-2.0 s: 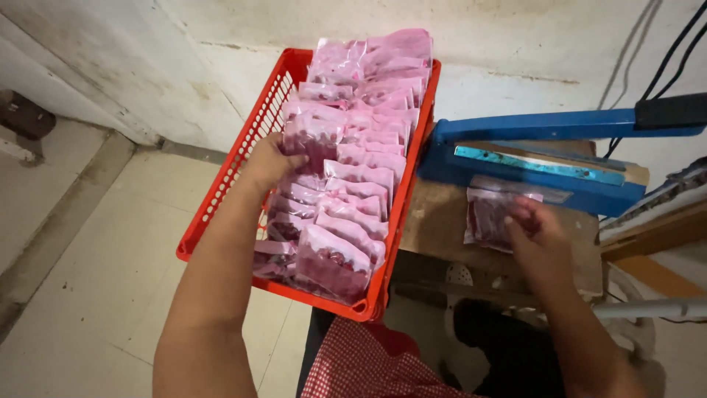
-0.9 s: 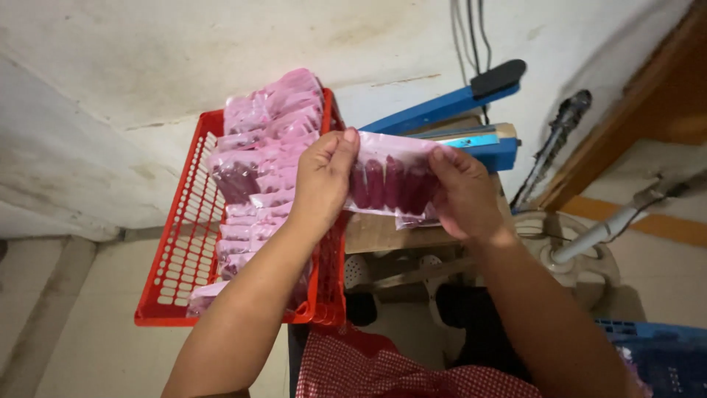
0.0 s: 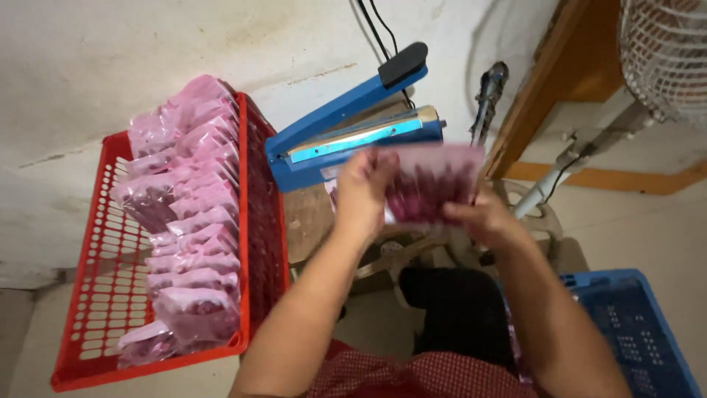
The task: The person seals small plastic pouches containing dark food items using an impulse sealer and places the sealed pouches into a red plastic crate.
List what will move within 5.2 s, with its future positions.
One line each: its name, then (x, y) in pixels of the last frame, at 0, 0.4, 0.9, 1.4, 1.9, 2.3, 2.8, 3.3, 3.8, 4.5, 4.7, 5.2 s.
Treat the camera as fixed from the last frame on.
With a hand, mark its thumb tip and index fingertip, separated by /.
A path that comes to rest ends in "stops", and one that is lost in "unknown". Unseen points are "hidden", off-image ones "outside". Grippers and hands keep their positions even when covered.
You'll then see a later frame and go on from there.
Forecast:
pink pouch of dark food: (429, 185) (403, 187) (363, 151) (368, 155) (372, 161) (366, 157) (375, 158) (369, 158) (364, 153) (358, 190) stops
pink pouch of dark food: (146, 200) (146, 200) (146, 200) (146, 200) (146, 200) (146, 200) (146, 200) (146, 200) (146, 200) (146, 200) (160, 201) (118, 185)
blue impulse sealer: (353, 135) (353, 135) (353, 135) (356, 130) (361, 141) (357, 137) (363, 142) (360, 129) (368, 129) stops
left hand: (397, 157)/(395, 160) (367, 171)/(369, 174) (306, 144)/(301, 147) (380, 66)/(368, 78) (390, 90)/(379, 109) (389, 75)/(378, 94) (392, 89)/(381, 105) (372, 66)/(379, 75) (357, 38)/(343, 62) (139, 218)/(127, 216) (166, 217)/(151, 215) (137, 201)/(112, 187)
right hand: (421, 207)/(419, 184) (413, 192)/(411, 178) (371, 143)/(372, 150) (375, 151)/(368, 151) (373, 143)/(373, 154) (375, 147)/(371, 157) (373, 139)/(373, 152) (377, 146)/(376, 153) (376, 153)/(371, 149) (377, 192)/(378, 169) (386, 202)/(384, 181) (321, 200)/(314, 178)

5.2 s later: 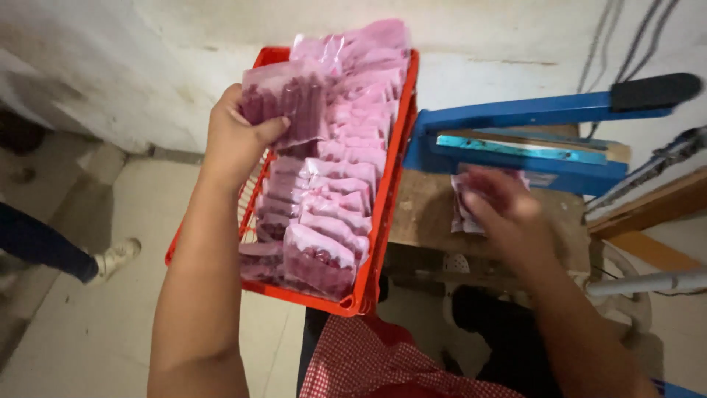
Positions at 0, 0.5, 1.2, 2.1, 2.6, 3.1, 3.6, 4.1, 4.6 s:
pink pouch of dark food: (283, 104) (480, 198) (573, 258) (523, 160) (527, 161) (527, 172) (517, 166) (523, 172) (515, 171)
blue impulse sealer: (525, 143) (525, 143) (525, 143) (525, 143) (528, 128) (508, 146) (518, 132) (509, 140) (520, 135)
left hand: (293, 127)/(276, 104) (454, 197)/(448, 184) (540, 228)/(534, 218) (474, 136)/(467, 137) (603, 70)/(566, 90) (576, 104)/(545, 116) (582, 82)/(552, 98) (576, 99)/(551, 111) (595, 64)/(563, 103)
right hand: (470, 200)/(472, 174) (507, 168)/(515, 174) (557, 292)/(560, 255) (530, 160)/(519, 162) (533, 167)/(517, 161) (534, 156)/(513, 167) (532, 157)/(513, 168) (530, 167)/(511, 163) (528, 166)/(516, 164)

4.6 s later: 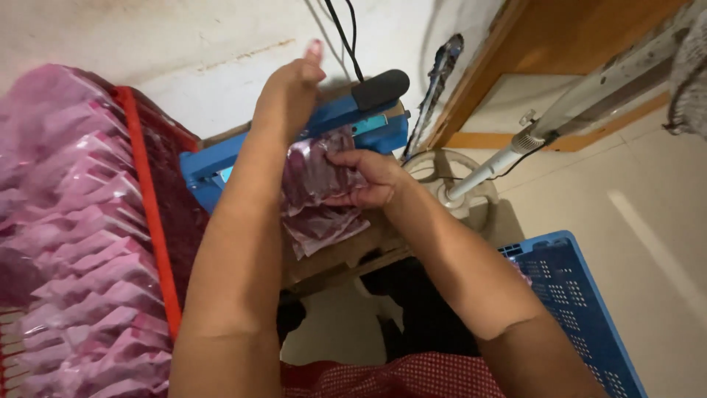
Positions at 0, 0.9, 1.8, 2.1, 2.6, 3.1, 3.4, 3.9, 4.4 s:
pink pouch of dark food: (319, 171) (293, 210) (295, 222) (324, 221) stops
pink pouch of dark food: hidden hidden (18, 266) outside (319, 330) (327, 312) (331, 306) (376, 249) (342, 174)
left hand: (313, 43)/(319, 85) (28, 122)/(20, 130) (20, 279)/outside outside (289, 338)/(289, 329) (265, 317)/(279, 301) (299, 312)/(295, 310) (343, 243)/(340, 234) (266, 160)/(278, 169)
right hand: (329, 159)/(320, 158) (303, 205)/(306, 179) (320, 238)/(314, 212) (263, 261)/(264, 198) (365, 303)/(351, 298) (378, 285)/(365, 284) (386, 272)/(368, 267) (378, 265)/(368, 241) (348, 175)/(341, 163)

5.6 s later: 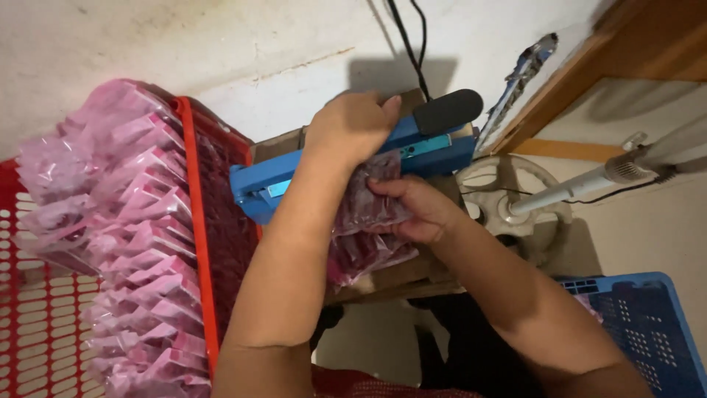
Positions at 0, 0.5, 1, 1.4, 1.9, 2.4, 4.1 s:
pink pouch of dark food: (368, 195) (364, 184) (369, 196) (369, 194) (362, 184) (361, 181) hidden
blue impulse sealer: (356, 161) (365, 149) (357, 160) (358, 158) (371, 136) (362, 140) (362, 140)
left hand: (402, 98)/(380, 116) (400, 81)/(381, 96) (396, 100)/(382, 111) (400, 97)/(384, 114) (376, 50)/(372, 79) (302, 212)/(276, 202) outside
right hand: (367, 179)/(361, 181) (375, 175)/(368, 176) (370, 178)/(360, 183) (372, 178)/(362, 183) (373, 175)/(365, 180) (368, 172)/(362, 178) (547, 349)/(555, 305)

